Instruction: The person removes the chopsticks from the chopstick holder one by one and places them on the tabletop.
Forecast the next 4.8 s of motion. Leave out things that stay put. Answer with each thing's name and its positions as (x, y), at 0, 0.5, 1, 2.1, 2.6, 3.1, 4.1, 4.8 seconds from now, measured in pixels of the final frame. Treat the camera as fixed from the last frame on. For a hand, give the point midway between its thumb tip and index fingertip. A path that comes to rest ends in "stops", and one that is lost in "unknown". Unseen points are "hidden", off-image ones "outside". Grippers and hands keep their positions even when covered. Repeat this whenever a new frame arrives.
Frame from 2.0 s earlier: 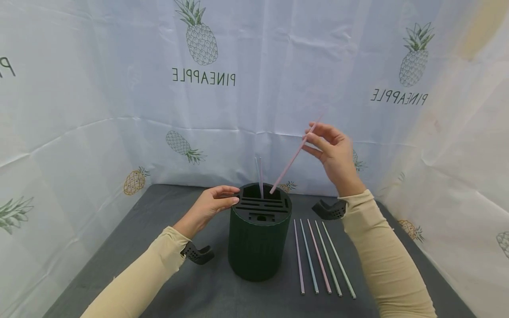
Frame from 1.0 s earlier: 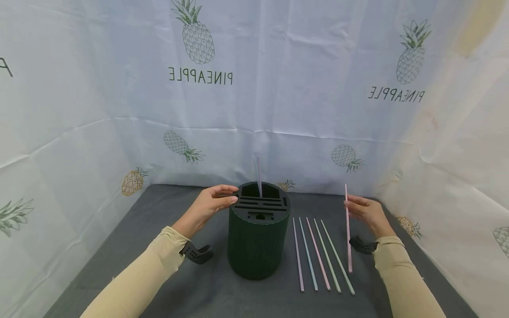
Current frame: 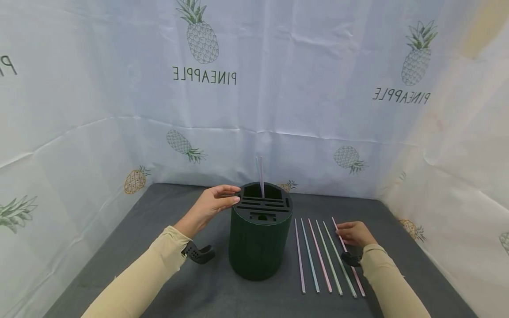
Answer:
purple chopstick: (262, 181) (262, 181) (262, 181) (262, 181) (262, 181) (262, 182) (304, 151) (355, 205)
right hand: (339, 233) (337, 236) (336, 237) (323, 172) (276, 154) (261, 168) (321, 118) (364, 167)

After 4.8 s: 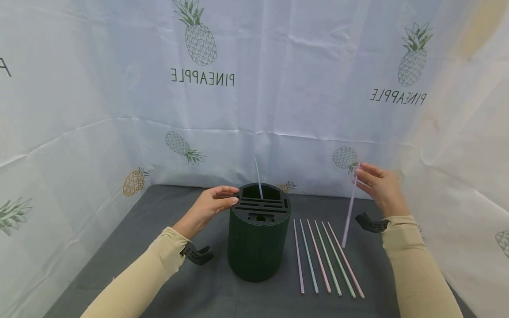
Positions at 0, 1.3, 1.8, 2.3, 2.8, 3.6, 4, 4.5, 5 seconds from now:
purple chopstick: (352, 205) (353, 260) stops
light blue chopstick: (259, 180) (259, 180) (259, 180) (259, 180) (259, 180) (259, 180) (259, 180) (259, 182) (273, 166)
right hand: (361, 168) (341, 231) (340, 234) (340, 234) (344, 194) (282, 147) (256, 161) (255, 173) (279, 139)

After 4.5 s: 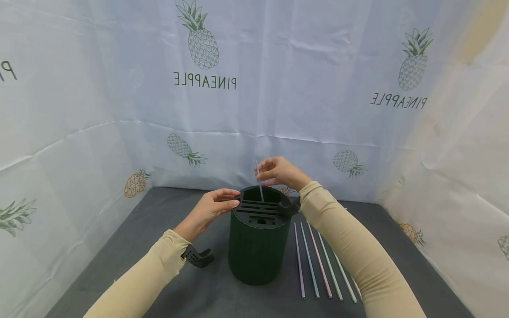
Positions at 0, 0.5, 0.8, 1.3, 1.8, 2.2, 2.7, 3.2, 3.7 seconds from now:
light blue chopstick: (260, 184) (274, 168) (304, 152) (355, 185) (371, 232) (369, 250) (365, 262) (360, 263) (358, 264)
right hand: (256, 175) (280, 142) (324, 116) (372, 149) (373, 199) (362, 218) (354, 232) (349, 238) (347, 239)

